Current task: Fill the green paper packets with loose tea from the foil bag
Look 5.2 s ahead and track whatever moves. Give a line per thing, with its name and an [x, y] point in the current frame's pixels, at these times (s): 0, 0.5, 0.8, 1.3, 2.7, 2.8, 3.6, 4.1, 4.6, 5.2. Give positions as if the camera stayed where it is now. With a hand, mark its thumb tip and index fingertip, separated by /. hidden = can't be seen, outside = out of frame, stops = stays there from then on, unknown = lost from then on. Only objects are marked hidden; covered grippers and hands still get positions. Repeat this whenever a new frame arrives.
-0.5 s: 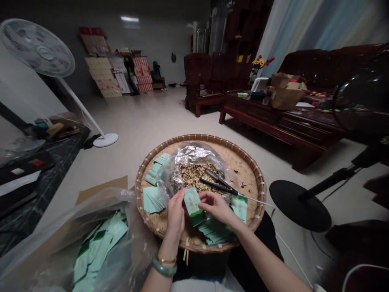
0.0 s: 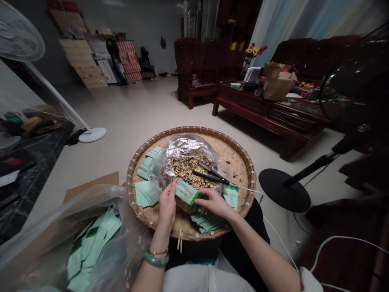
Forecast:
green paper packet: [187, 193] [91, 209] hidden hidden hidden hidden hidden hidden hidden hidden
green paper packet: [231, 195] [231, 196] [231, 196] [231, 197] [193, 184] [193, 185] [196, 192] [195, 192] [198, 200] [186, 202]
left hand: [179, 183]/[181, 183] [123, 207]/[137, 186] [170, 194]/[173, 185] [183, 195]/[184, 189] [191, 196]/[194, 196] [190, 196]/[193, 195] [197, 204]/[200, 209] [200, 206]/[203, 212] [199, 214]/[202, 200] [181, 211]/[183, 192]
right hand: [192, 203]/[194, 203] [230, 199]/[226, 189] [231, 204]/[226, 191] [235, 193]/[232, 190] [205, 200]/[196, 197] [206, 203]/[196, 197] [200, 210]/[192, 205] [202, 202]/[195, 205] unknown

